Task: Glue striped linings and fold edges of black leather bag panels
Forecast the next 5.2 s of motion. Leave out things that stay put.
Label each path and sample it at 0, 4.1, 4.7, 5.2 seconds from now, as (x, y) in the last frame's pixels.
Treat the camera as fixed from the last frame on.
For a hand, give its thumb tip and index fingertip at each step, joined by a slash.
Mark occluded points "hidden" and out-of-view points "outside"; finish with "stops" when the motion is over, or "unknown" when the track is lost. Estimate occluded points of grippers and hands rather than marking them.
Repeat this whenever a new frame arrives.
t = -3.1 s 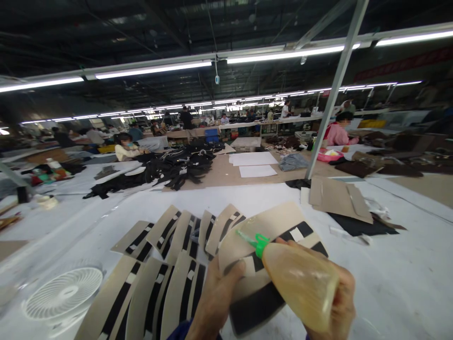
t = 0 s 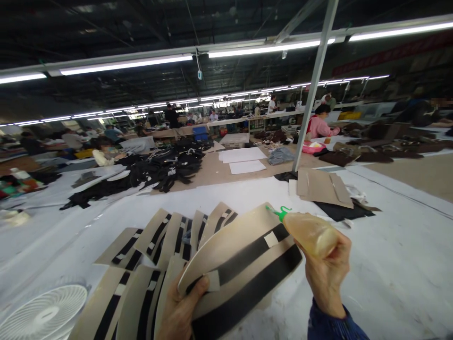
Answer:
glue squeeze bottle with green nozzle: (309, 232) (360, 253) (313, 252) (296, 267)
bag panel with beige and black striped lining: hidden (270, 231) (283, 268) (253, 256)
right hand: (294, 236)/(322, 231) (367, 252)/(344, 240) (317, 250)/(309, 244) (299, 265)/(296, 262)

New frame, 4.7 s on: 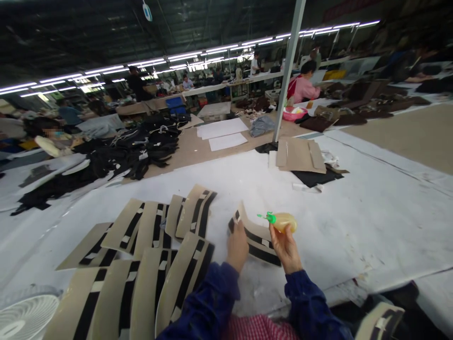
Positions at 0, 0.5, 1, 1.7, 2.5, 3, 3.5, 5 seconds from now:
glue squeeze bottle with green nozzle: (283, 222) (270, 235) (282, 229) (280, 239) (314, 237) (284, 258) (287, 270) (288, 249)
bag panel with beige and black striped lining: (256, 241) (229, 233) (240, 237) (259, 245) (275, 247) (286, 259) (279, 257) (271, 259)
left hand: (248, 235)/(244, 224) (220, 208)/(215, 199) unknown
right hand: (286, 221)/(280, 215) (272, 234)/(270, 231) (286, 231)/(278, 223) (285, 240)/(279, 235) (302, 249)/(317, 210) (270, 266)/(302, 247) (277, 275)/(305, 251) (275, 249)/(303, 239)

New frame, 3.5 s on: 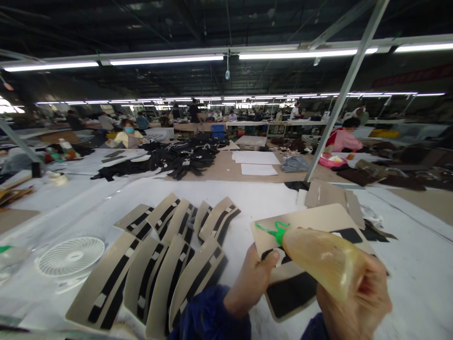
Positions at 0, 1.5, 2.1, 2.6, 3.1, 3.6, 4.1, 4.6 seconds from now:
glue squeeze bottle with green nozzle: (320, 259) (321, 251) (319, 263) (323, 258) (328, 243) (324, 249) (320, 248) (342, 240)
bag panel with beige and black striped lining: (311, 257) (304, 257) (311, 255) (306, 254) (300, 252) (294, 255) (285, 256) (281, 258)
left hand: (282, 251)/(287, 237) (271, 249)/(273, 233) (276, 251)/(277, 233) (268, 248)/(269, 238) (265, 246)/(263, 235) (263, 244)/(260, 235) (257, 247)/(251, 236) (253, 251)/(247, 249)
right hand: (313, 257)/(336, 252) (310, 248)/(335, 248) (311, 267)/(333, 266) (311, 253)/(336, 253) (319, 244)/(343, 246) (312, 251)/(333, 251) (313, 244)/(334, 245) (335, 239)/(360, 243)

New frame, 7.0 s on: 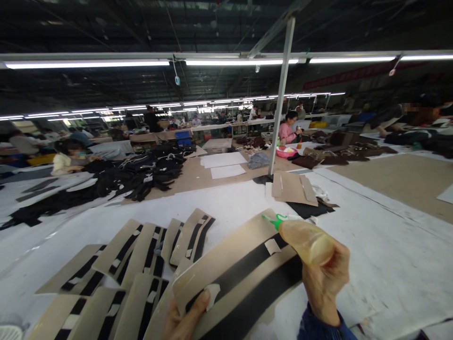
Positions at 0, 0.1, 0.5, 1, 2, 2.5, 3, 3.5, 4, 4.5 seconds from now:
glue squeeze bottle with green nozzle: (306, 241) (310, 237) (283, 266) (303, 240) (344, 297) outside outside (394, 308) (334, 280) (332, 262)
bag panel with beige and black striped lining: hidden (238, 277) (253, 270) (247, 269) (225, 227) (225, 223) stops
bag panel with beige and black striped lining: hidden hidden hidden hidden outside outside outside (300, 286) (276, 259) (286, 262)
right hand: (300, 240)/(320, 238) (302, 239)/(323, 236) (278, 262)/(292, 258) (294, 241)/(314, 241) (353, 296)/(346, 294) outside outside (397, 308)/(381, 293) (338, 277)/(332, 272) (333, 262)/(329, 255)

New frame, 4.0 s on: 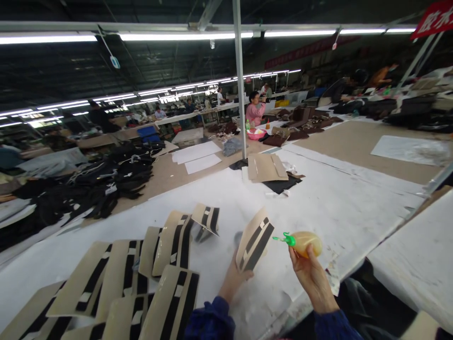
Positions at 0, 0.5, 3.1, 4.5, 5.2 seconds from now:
glue squeeze bottle with green nozzle: (305, 244) (301, 231) (264, 255) (283, 209) (277, 226)
bag panel with beige and black striped lining: (255, 242) (262, 244) (236, 258) (219, 270) (225, 266)
left hand: (255, 266)/(245, 246) (243, 240)/(246, 239) (225, 246)/(231, 238) (205, 262)/(208, 249) (202, 267)/(200, 266)
right hand: (308, 241)/(303, 236) (301, 231)/(298, 224) (254, 252)/(274, 237) (275, 213)/(292, 205) (273, 227)/(287, 217)

